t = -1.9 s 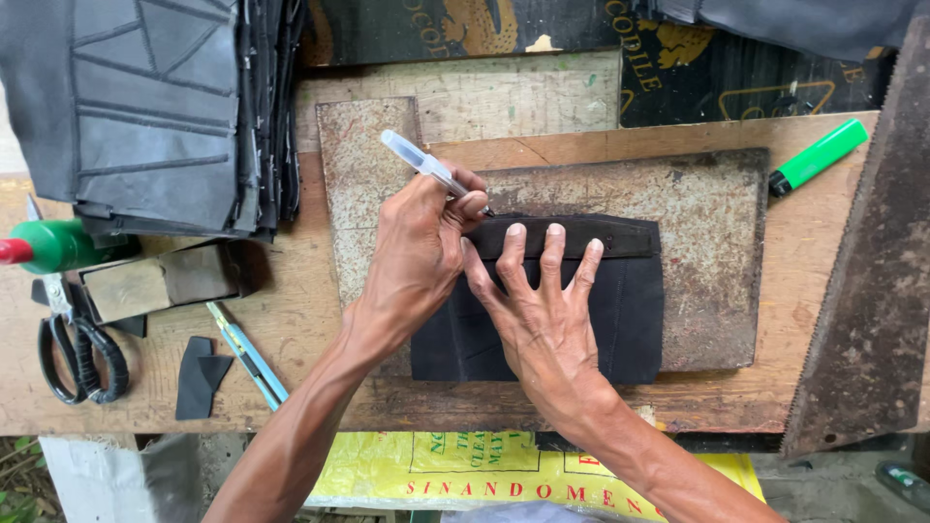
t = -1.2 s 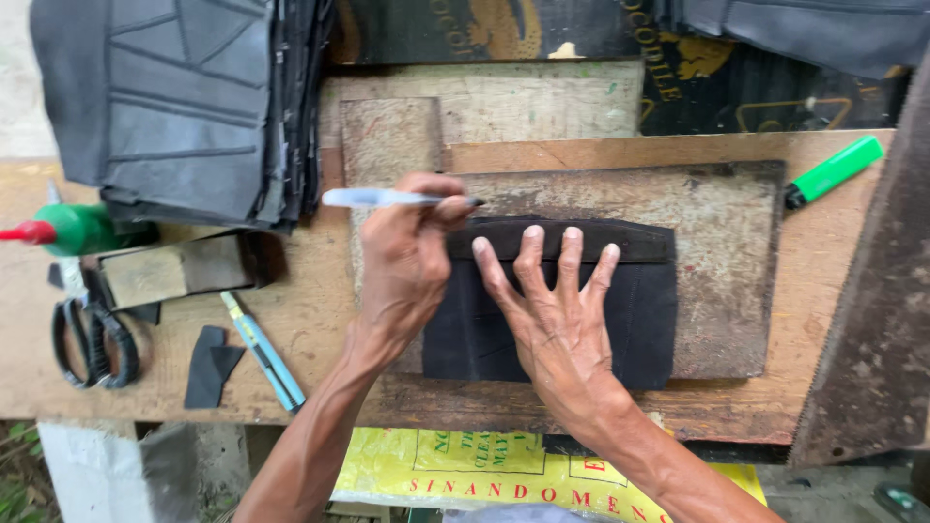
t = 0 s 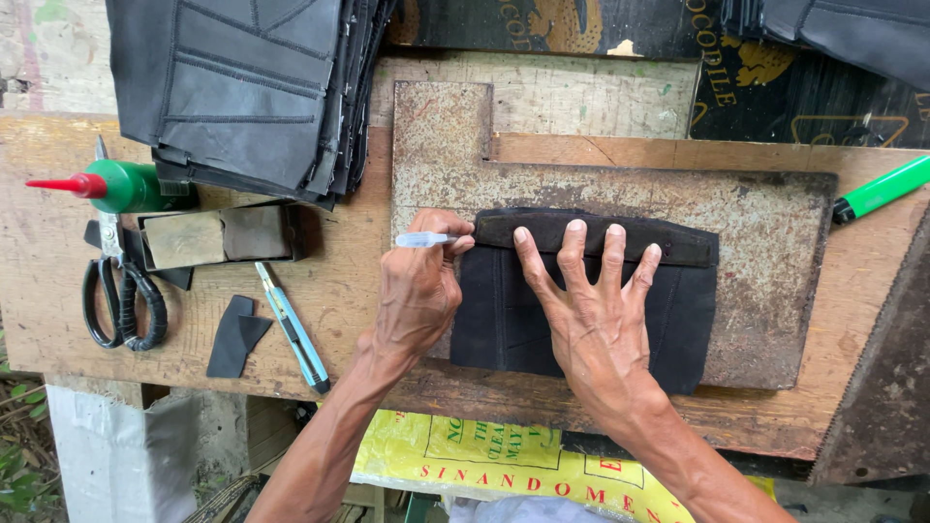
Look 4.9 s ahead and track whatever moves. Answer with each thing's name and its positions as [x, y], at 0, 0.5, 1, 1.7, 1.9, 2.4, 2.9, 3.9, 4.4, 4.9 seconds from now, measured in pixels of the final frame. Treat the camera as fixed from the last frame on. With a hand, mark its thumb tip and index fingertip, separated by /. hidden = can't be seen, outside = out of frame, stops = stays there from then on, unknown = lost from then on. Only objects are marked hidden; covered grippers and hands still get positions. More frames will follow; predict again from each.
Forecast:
clear ballpoint pen: [433, 240] [456, 189] [421, 196] [480, 239] [488, 251] [704, 207] [707, 227] [717, 247] [408, 209] [429, 209]
long dark template strip: [596, 238] [596, 238] [596, 238] [596, 238] [596, 238] [596, 238] [596, 238] [596, 238] [765, 187] [761, 174]
left hand: [459, 240]/[466, 231] [479, 217]/[498, 210] [472, 203]/[478, 205] [503, 236]/[503, 226] [510, 233]/[512, 226] [664, 251]/[699, 225] [697, 249]/[695, 230] [665, 253]/[696, 245] [465, 203]/[476, 202] [480, 215]/[488, 218]
right hand: [574, 293]/[519, 234] [576, 297]/[533, 234] [583, 300]/[558, 240] [583, 300]/[560, 237] [582, 300]/[561, 239] [561, 304]/[561, 252] [559, 301]/[562, 254] [563, 287]/[566, 244] [766, 221]/[798, 184] [733, 235]/[747, 216]

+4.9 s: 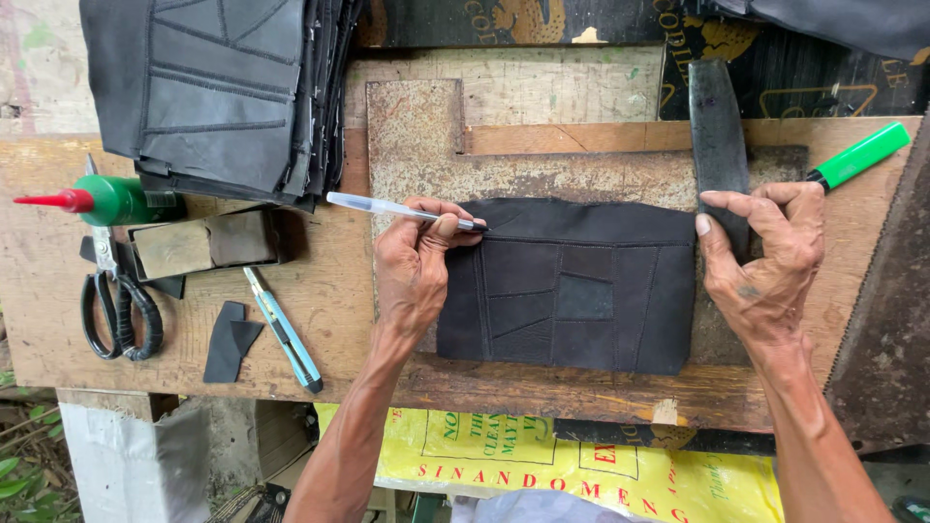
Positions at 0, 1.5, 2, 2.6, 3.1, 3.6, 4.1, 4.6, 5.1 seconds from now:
clear ballpoint pen: [404, 212] [424, 228] [404, 209] [464, 247] [555, 210] [587, 214] [638, 264] [586, 218] [576, 209]
left hand: [453, 215]/[462, 218] [473, 225]/[474, 222] [458, 211]/[461, 213] [495, 236]/[493, 234] [608, 225]/[614, 219] [631, 229]/[630, 224] [662, 250]/[650, 249] [635, 232]/[624, 225] [625, 225]/[619, 222]

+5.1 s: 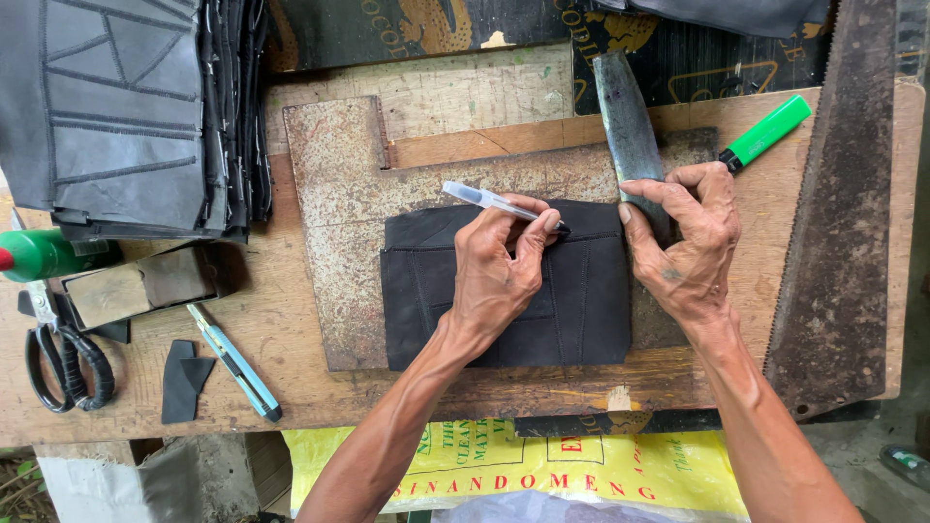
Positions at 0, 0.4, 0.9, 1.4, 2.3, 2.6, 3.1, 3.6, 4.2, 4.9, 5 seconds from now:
clear ballpoint pen: [503, 206] [567, 242] [352, 233] [390, 270] outside outside outside outside outside outside outside
long dark template strip: [632, 148] [636, 143] [633, 148] [629, 160] [667, 164] [659, 173] [635, 153] [640, 156] [585, 182] [642, 156] [699, 173]
black patchwork leather panel: [504, 285] [504, 285] [504, 285] [498, 312] outside stops
black patchwork leather panel: [102, 93] [102, 93] [102, 93] [102, 93] [102, 93] [102, 93] [102, 93] [49, 66] [23, 68] outside [245, 229]
left hand: [550, 217]/[547, 214] [577, 236]/[576, 229] [386, 270]/[360, 257] [396, 294]/[386, 270] outside/[684, 9] [665, 14]/[663, 37] outside [9, 224]/outside [6, 213]/outside outside [117, 337]/[89, 318]
right hand: [626, 210]/[631, 185] [628, 207]/[637, 184] [629, 209]/[631, 187] [622, 224]/[624, 194] [645, 223]/[655, 190] [642, 227]/[651, 199] [624, 209]/[632, 180] [631, 213]/[635, 192] [588, 243]/[594, 215] [673, 235]/[696, 197] [718, 239]/[745, 204]

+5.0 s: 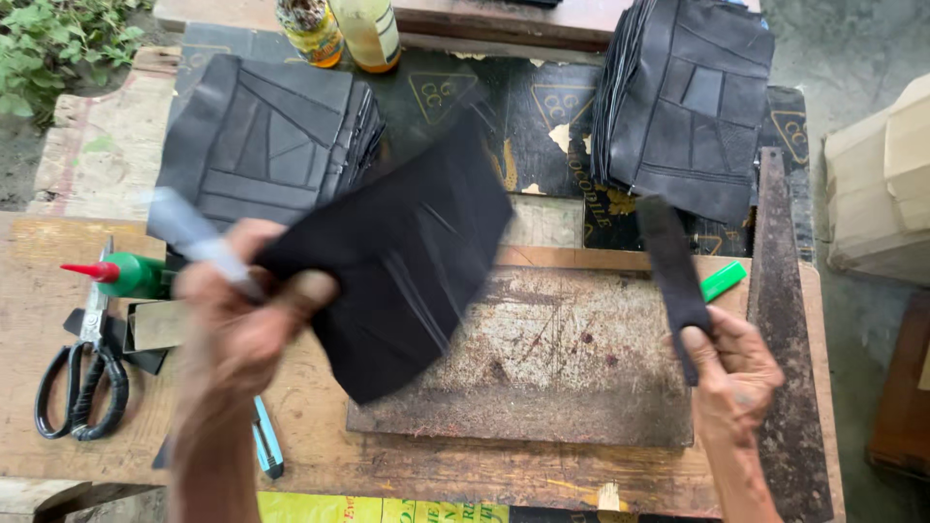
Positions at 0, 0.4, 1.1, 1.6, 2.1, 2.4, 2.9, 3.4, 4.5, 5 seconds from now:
clear ballpoint pen: [206, 244] [456, 269] [378, 256] [384, 265] [470, 265] stops
long dark template strip: [674, 288] [641, 292] [414, 229] [442, 239] [519, 302] stops
black patchwork leather panel: [395, 254] [522, 360] [530, 370] [525, 352] stops
left hand: [323, 288]/[305, 275] [461, 311]/[446, 292] [403, 291]/[400, 306] [407, 298]/[413, 286] [462, 301]/[464, 291] [462, 301]/[466, 290] [465, 300]/[466, 288] [465, 299]/[467, 287] [441, 297]/[452, 289] [443, 300]/[451, 290]
right hand: [690, 332]/[705, 311] [665, 332]/[681, 308] [631, 363]/[643, 321] [624, 341]/[629, 301] [619, 308]/[606, 298] [616, 310]/[605, 298] [619, 312]/[607, 301] [617, 312]/[606, 304] [603, 313]/[615, 317] [602, 312]/[612, 316]

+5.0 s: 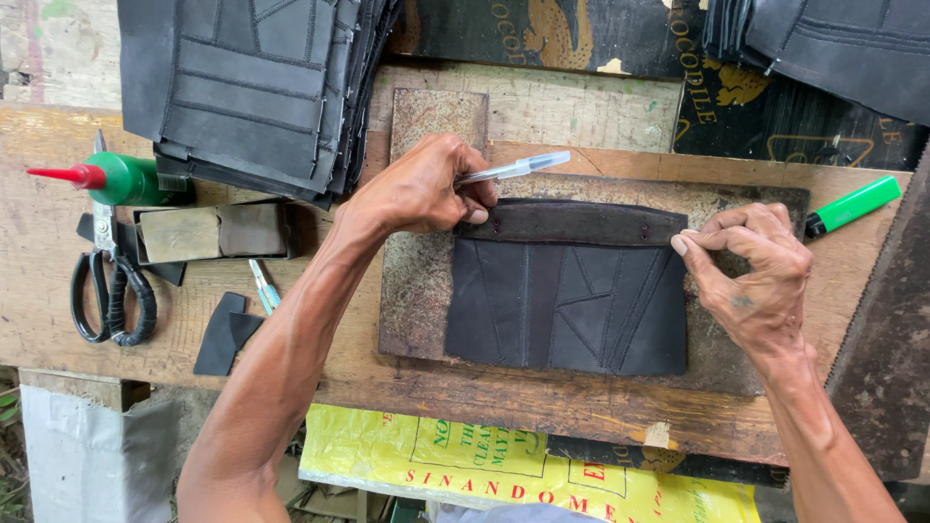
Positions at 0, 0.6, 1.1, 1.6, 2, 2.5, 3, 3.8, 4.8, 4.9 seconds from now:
clear ballpoint pen: [509, 170] [527, 194] [522, 191] [520, 191] [518, 189] [527, 185] [528, 193] [537, 195] [771, 186] [774, 190]
left hand: [475, 215]/[485, 201] [466, 210]/[484, 212] [462, 209]/[492, 207] [462, 207]/[490, 209] [463, 207]/[493, 205] [469, 204]/[495, 203] [473, 208]/[486, 208] [488, 219]/[488, 201] [735, 228]/[726, 219] [730, 234]/[728, 220]
right hand: [683, 239]/[696, 246] [681, 249]/[687, 224] [697, 238]/[687, 221] [695, 238]/[686, 221] [694, 239]/[687, 220] [708, 238]/[670, 221] [707, 239]/[668, 224] [613, 285]/[574, 217] [567, 276]/[571, 220] [571, 284]/[565, 225]

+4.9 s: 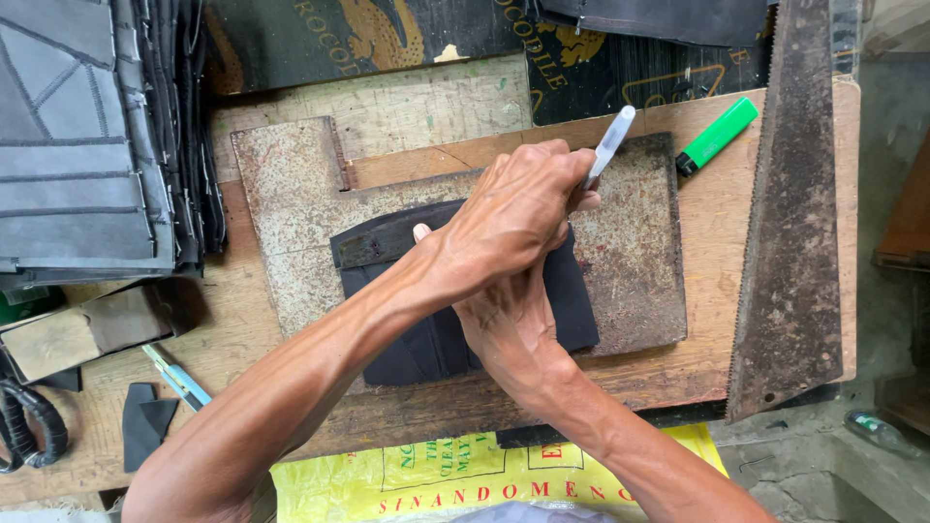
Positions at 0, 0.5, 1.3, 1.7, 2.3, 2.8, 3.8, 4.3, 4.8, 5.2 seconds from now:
clear ballpoint pen: [606, 148] [606, 142] [421, 206] [387, 219] [279, 265] [434, 197] [279, 292] [295, 280] [297, 247] [312, 246]
left hand: [581, 203]/[573, 190] [573, 183]/[570, 169] [438, 214]/[442, 205] [408, 226]/[399, 219] [306, 272]/[311, 250] [412, 222]/[405, 209] [306, 281]/[306, 269] [316, 292]/[316, 270] [337, 261]/[336, 257] [346, 262]/[344, 252]
right hand: [462, 287]/[431, 233] [461, 286]/[441, 233] [474, 291]/[425, 248] [468, 293]/[406, 252] [468, 289]/[383, 249] [462, 293]/[418, 258] [465, 293]/[383, 255] stops

